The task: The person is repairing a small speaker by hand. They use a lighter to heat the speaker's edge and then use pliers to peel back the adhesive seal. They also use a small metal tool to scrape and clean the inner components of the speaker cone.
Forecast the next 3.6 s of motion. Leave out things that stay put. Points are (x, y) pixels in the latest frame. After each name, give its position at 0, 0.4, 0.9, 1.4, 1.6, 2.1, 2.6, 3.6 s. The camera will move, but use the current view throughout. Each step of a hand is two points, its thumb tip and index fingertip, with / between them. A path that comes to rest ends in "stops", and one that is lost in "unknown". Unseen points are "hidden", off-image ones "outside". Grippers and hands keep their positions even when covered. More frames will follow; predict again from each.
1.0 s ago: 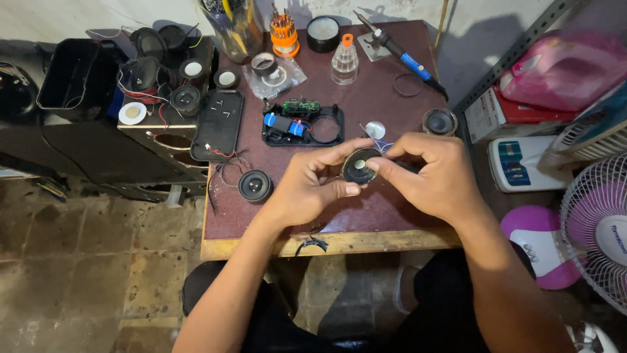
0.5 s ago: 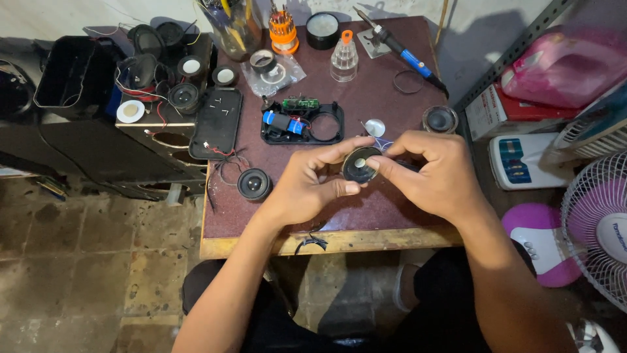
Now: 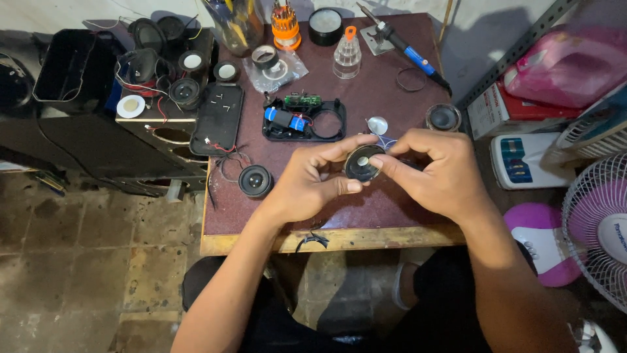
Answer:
small dark metal tool: hidden hidden hidden (414, 164) (413, 163) (414, 163) (403, 150) (408, 147)
right hand: (375, 156)/(384, 156) (375, 157)/(385, 158) (375, 159)/(385, 157) (376, 159)/(385, 158) (381, 157)/(388, 155) (380, 163)/(385, 160) (400, 154)/(398, 142) (383, 149)/(383, 139)

